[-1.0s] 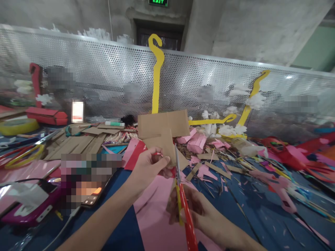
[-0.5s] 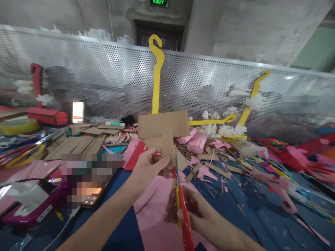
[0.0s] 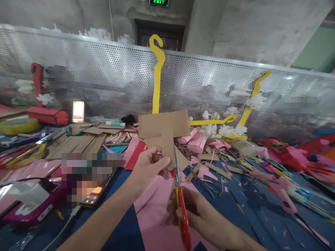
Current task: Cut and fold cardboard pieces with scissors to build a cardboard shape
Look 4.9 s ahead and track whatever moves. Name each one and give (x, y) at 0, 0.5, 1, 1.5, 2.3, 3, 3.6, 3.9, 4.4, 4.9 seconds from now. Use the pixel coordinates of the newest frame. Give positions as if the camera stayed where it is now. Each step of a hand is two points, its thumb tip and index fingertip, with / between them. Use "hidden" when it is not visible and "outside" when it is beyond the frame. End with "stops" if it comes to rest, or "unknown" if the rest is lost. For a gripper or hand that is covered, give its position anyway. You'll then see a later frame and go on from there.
red and yellow handled scissors: (180, 190) (186, 185) (183, 187) (182, 187) (181, 189) (180, 190) (185, 189) stops
brown cardboard strip: (168, 147) (168, 149) (169, 152) (171, 154) (170, 154) (170, 155) (175, 164) stops
left hand: (172, 157)/(164, 158) (173, 158)/(162, 161) (173, 156)/(165, 163) (177, 160)/(170, 166) (174, 161)/(171, 167) (173, 159)/(172, 168) (175, 160)/(173, 176) stops
right hand: (176, 214)/(172, 207) (190, 233)/(176, 199) (185, 213)/(174, 207) (184, 209)/(174, 207) (178, 211)/(173, 207) (177, 211)/(177, 208) (184, 232)/(175, 206) (182, 216)/(171, 201) (180, 218)/(172, 212) (179, 216)/(175, 211)

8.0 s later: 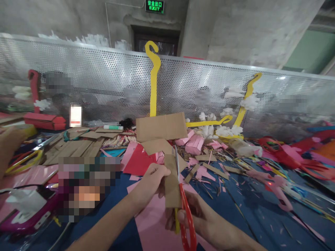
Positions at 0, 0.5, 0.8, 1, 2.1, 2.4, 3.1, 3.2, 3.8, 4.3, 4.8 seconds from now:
red and yellow handled scissors: (181, 187) (185, 182) (197, 169) (200, 165) (193, 171) (190, 173) (188, 177) (188, 177) (196, 171) (192, 176) (192, 176)
brown cardboard strip: (172, 181) (171, 175) (166, 172) (167, 171) (170, 171) (175, 177) (177, 182) (177, 182) (165, 167) (167, 170) (168, 172)
left hand: (169, 172)/(167, 183) (168, 169)/(163, 183) (165, 167)/(158, 174) (167, 167)/(164, 173) (175, 163)/(172, 164) (180, 171)/(178, 168) (180, 175)/(183, 173) (180, 175)/(183, 171) (170, 162)/(169, 166) (172, 170)/(176, 170) (173, 174)/(178, 173)
right hand: (180, 218)/(167, 207) (180, 200)/(174, 191) (193, 182)/(188, 172) (193, 177)/(197, 165) (188, 184)/(193, 172) (190, 182)/(192, 176) (189, 188)/(195, 186) (189, 188)/(195, 185) (191, 182)/(197, 174) (190, 184)/(194, 173) (191, 185)/(194, 173)

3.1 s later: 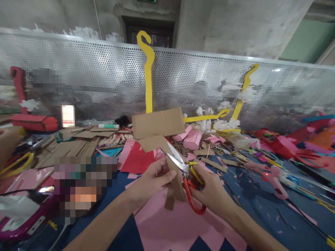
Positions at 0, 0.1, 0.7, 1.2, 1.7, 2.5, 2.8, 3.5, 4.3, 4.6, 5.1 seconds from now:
red and yellow handled scissors: (187, 173) (187, 173) (194, 167) (190, 171) (191, 172) (190, 172) (190, 173) stops
brown cardboard strip: (175, 178) (175, 178) (162, 164) (165, 167) (166, 168) stops
left hand: (178, 172)/(181, 169) (178, 171)/(181, 167) (167, 158)/(167, 163) (170, 167)/(174, 166) (171, 171)/(176, 169) (172, 172)/(176, 171) (170, 172)/(175, 172) (170, 173)/(173, 174) (171, 173)/(175, 173) stops
right hand: (187, 183)/(194, 181) (187, 183)/(194, 181) (189, 178)/(195, 169) (188, 180)/(192, 168) (190, 180)/(192, 168) (190, 182)/(192, 171) (190, 182)/(194, 175) (190, 183)/(195, 176) (189, 185)/(193, 173) (189, 184)/(193, 174) (189, 184)/(197, 179)

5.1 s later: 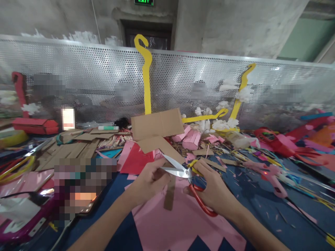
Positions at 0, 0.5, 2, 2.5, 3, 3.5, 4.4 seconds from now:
red and yellow handled scissors: (189, 175) (190, 175) (195, 167) (192, 168) (192, 168) (191, 171) (186, 180)
brown cardboard strip: (163, 171) (162, 171) (153, 159) (154, 158) (155, 153) (153, 148) (160, 154)
left hand: (170, 175)/(175, 174) (170, 174)/(174, 175) (152, 151)/(158, 146) (155, 150)/(154, 146) (159, 153)/(159, 149) (156, 151)/(155, 149) (164, 155)/(163, 154)
right hand: (188, 183)/(195, 179) (190, 179)/(198, 181) (192, 172)/(191, 180) (192, 176)/(187, 178) (191, 176)/(187, 178) (185, 184)/(183, 179) (186, 201)/(173, 192)

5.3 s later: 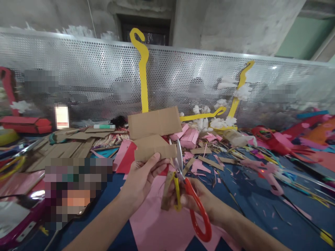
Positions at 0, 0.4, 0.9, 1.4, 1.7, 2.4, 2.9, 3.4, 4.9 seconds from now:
right hand: (181, 201)/(173, 194) (185, 206)/(177, 202) (184, 213)/(174, 199) (182, 214)/(173, 201) (177, 210)/(174, 201) (183, 206)/(173, 186) (175, 205)/(171, 191) (175, 208)/(172, 195) (176, 207)/(170, 193)

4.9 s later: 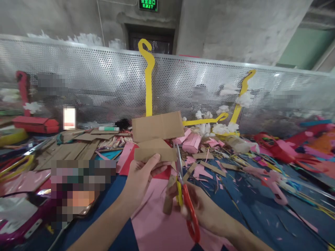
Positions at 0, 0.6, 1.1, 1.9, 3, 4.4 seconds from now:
red and yellow handled scissors: (183, 184) (181, 184) (179, 184) (189, 178) (188, 180) (191, 178)
brown cardboard strip: (155, 155) (155, 156) (147, 157) (151, 155) (153, 158) (154, 156)
left hand: (160, 155)/(163, 154) (165, 158)/(165, 155) (164, 158)/(162, 157) (173, 168)/(173, 169) (176, 173)/(177, 171) (172, 169)/(173, 168)
right hand: (179, 210)/(173, 196) (177, 203)/(173, 196) (176, 198)/(178, 193) (188, 191)/(192, 174) (190, 189)/(193, 182) (191, 183)/(204, 187)

